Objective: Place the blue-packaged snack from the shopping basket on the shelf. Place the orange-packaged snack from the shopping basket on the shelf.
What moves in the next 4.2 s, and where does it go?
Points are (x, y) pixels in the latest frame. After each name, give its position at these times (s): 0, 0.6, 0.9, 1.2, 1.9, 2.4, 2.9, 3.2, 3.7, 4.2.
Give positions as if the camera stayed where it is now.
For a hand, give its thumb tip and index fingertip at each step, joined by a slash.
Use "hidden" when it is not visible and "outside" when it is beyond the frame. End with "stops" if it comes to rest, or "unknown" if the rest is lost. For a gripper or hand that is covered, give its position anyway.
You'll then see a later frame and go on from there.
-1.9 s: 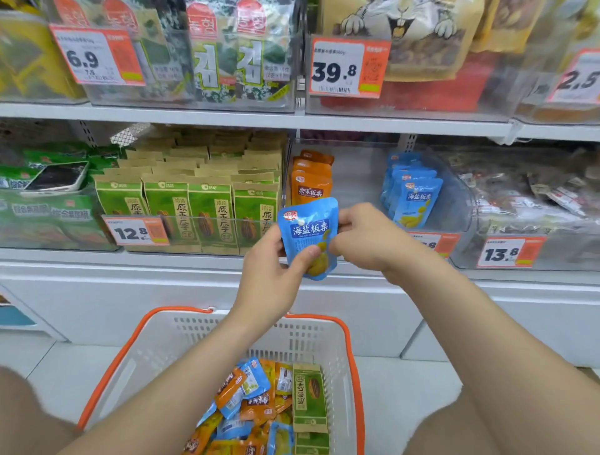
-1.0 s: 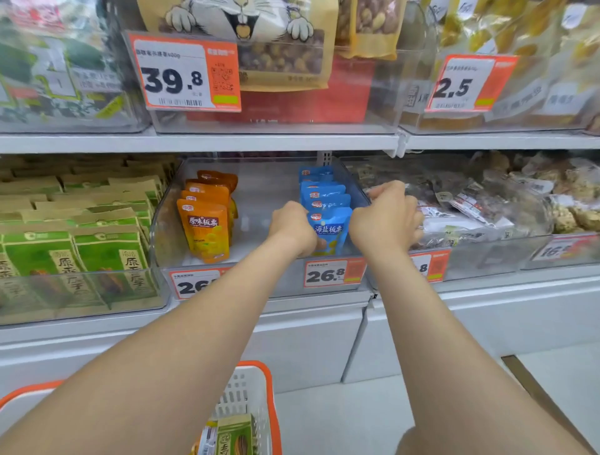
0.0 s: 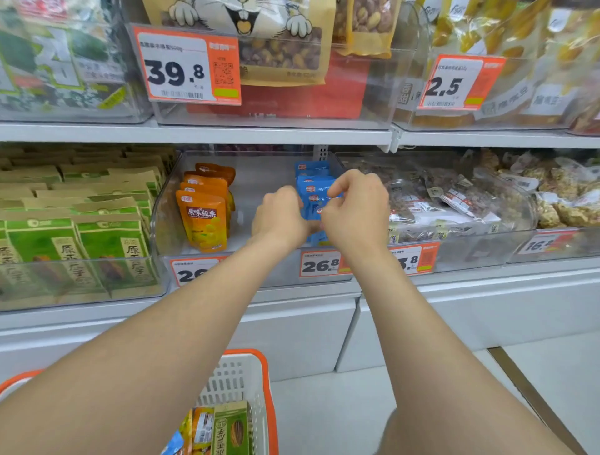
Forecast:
blue chestnut snack pouch: (318, 220) (330, 219) stops
orange chestnut snack pouch: hidden outside outside outside (156, 412) (148, 379) (154, 261) (193, 201) (197, 225) (184, 229)
left hand: (318, 223)/(303, 213) (177, 372)/(164, 381) outside outside (181, 450)/(164, 398) (151, 336)/(172, 335) (122, 251)/(144, 249) (147, 256)/(164, 236) (156, 274)/(177, 250) (142, 289)/(166, 260)
right hand: (344, 205)/(331, 192) (203, 389)/(183, 391) outside outside (177, 384)/(190, 374) (165, 342)/(173, 335) (177, 235)/(177, 217) (216, 187)/(210, 175) (211, 215)/(214, 198) (206, 220)/(204, 201)

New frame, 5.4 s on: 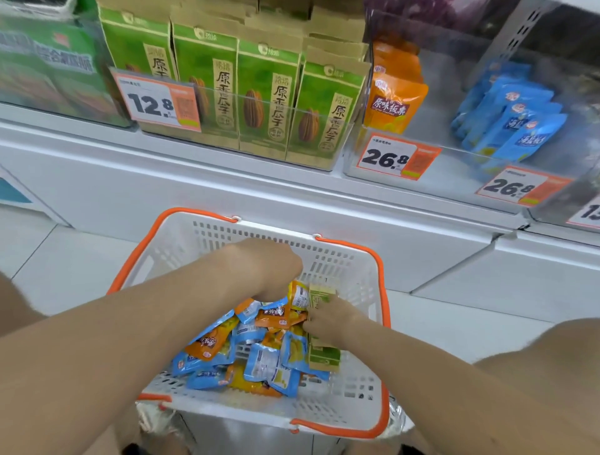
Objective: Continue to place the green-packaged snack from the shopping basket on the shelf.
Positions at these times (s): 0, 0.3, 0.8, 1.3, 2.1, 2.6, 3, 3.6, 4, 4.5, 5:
green sunflower seed packet: (322, 305) (325, 307) (303, 282) (312, 213) (355, 44) (268, 36) (265, 46) (262, 94) (268, 98) stops
left hand: (279, 278)/(282, 279) (290, 272)/(295, 274) (261, 257)/(259, 265) (285, 171)/(301, 187) (244, 103)/(254, 74) (200, 76)/(215, 51) (221, 21)/outside outside/(250, 14) (217, 2)/outside (268, 90)/(295, 40) (248, 255)/(254, 246)
right hand: (325, 331)/(317, 325) (325, 323)/(317, 318) (307, 254)/(316, 254) (340, 184)/(343, 179) (356, 51)/(390, 3) (272, 48)/outside (274, 7)/outside (264, 64)/(273, 58) (305, 45)/outside (343, 89)/(348, 47) (307, 267)/(293, 266)

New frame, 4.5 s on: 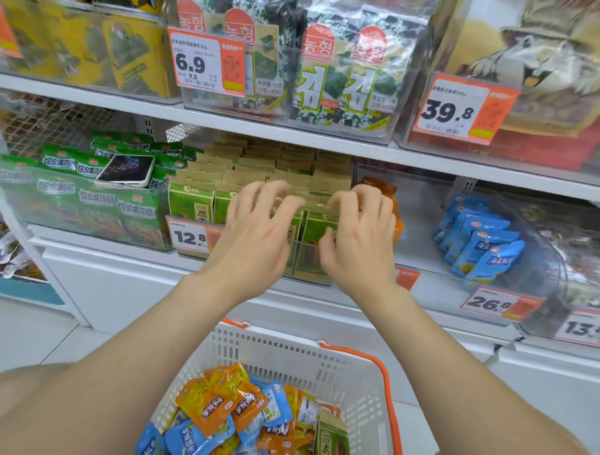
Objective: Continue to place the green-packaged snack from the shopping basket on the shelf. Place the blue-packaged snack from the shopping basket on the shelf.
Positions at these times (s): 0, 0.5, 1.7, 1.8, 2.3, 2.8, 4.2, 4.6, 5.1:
blue chestnut snack pouch: (275, 403) (275, 403) (275, 403) (262, 393) (303, 350) (372, 297) (492, 266) (504, 271) (504, 271)
left hand: (278, 237)/(298, 206) (255, 368)/(260, 357) (220, 372)/(224, 375) (220, 374)/(229, 373) (304, 351)/(304, 346) (370, 282)/(377, 288) (434, 307)/(466, 269) (379, 339)/(401, 324) (292, 435)/(286, 434)
right hand: (334, 233)/(336, 207) (311, 380)/(297, 378) (284, 426)/(265, 420) (285, 411)/(262, 402) (315, 335)/(312, 332) (386, 287)/(376, 260) (514, 264)/(510, 244) (467, 286)/(444, 281) (362, 410)/(361, 418)

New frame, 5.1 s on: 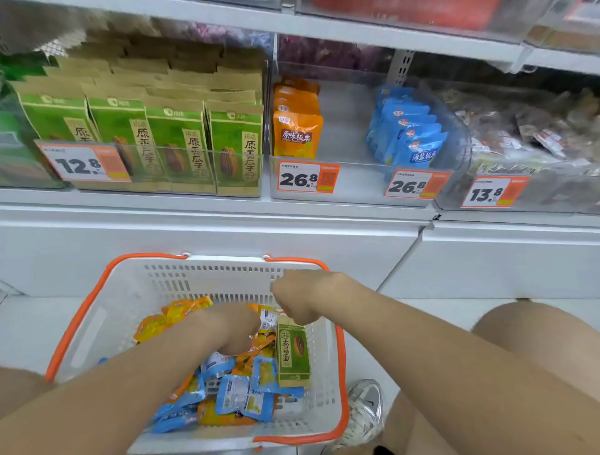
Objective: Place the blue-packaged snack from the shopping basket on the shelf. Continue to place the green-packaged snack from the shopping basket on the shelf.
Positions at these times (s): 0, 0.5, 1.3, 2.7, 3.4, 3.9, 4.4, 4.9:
green sunflower seed packet: (293, 352) (293, 351) (279, 330) (206, 149) (125, 54) (101, 77) (117, 108) (124, 142)
left hand: (246, 337)/(242, 338) (268, 384)/(290, 358) (256, 311)/(261, 307) (142, 89)/(162, 115) (63, 84)/(98, 86) (49, 78)/(77, 94) (80, 76)/(99, 74) (92, 78)/(101, 77)
right hand: (301, 301)/(298, 306) (301, 308)/(294, 306) (295, 298)/(280, 289) (193, 114)/(203, 81) (132, 64)/(134, 28) (110, 79)/(76, 30) (102, 74)/(102, 57) (109, 120)/(122, 109)

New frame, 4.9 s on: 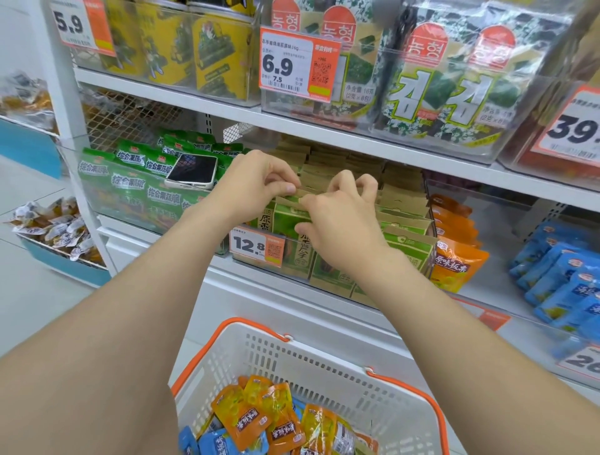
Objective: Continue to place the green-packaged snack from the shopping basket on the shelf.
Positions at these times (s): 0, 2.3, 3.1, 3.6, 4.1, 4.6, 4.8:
green sunflower seed packet: hidden (340, 453) (345, 307) (307, 228) (238, 193) (233, 193) (233, 197)
left hand: (294, 187)/(300, 186) (303, 393)/(305, 392) (306, 230)/(317, 258) (236, 182)/(246, 179) (233, 178)/(246, 180) (227, 175)/(247, 170) (228, 174)/(246, 171)
right hand: (295, 222)/(307, 214) (330, 423)/(318, 391) (369, 271)/(360, 248) (325, 222)/(344, 212) (274, 199)/(288, 188) (264, 183)/(266, 164) (266, 185)/(276, 180)

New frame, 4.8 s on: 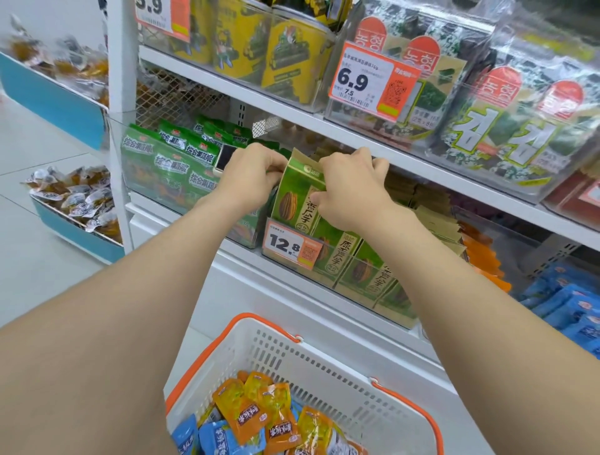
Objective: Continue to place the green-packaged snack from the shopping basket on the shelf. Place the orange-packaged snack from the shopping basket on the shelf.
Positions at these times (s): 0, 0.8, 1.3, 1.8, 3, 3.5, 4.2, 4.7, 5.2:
green sunflower seed packet: (298, 199) (289, 206) (295, 211) (294, 212) hidden (289, 212) stops
white shopping basket with orange handles: (295, 408) (295, 408) (295, 408) (295, 408) (295, 408) (295, 408) outside outside outside
left hand: (278, 173)/(295, 173) (272, 172)/(301, 171) (291, 168)/(303, 172) (284, 171)/(299, 174) (358, 228)/(342, 187) (354, 242)/(363, 202) (330, 389)/(326, 369) (340, 432)/(346, 424) outside/(335, 431)
right hand: (316, 190)/(330, 187) (288, 214)/(308, 191) (295, 207)/(320, 190) (295, 205)/(308, 184) (390, 222)/(398, 212) (402, 256)/(415, 223) (392, 418)/(380, 408) outside outside

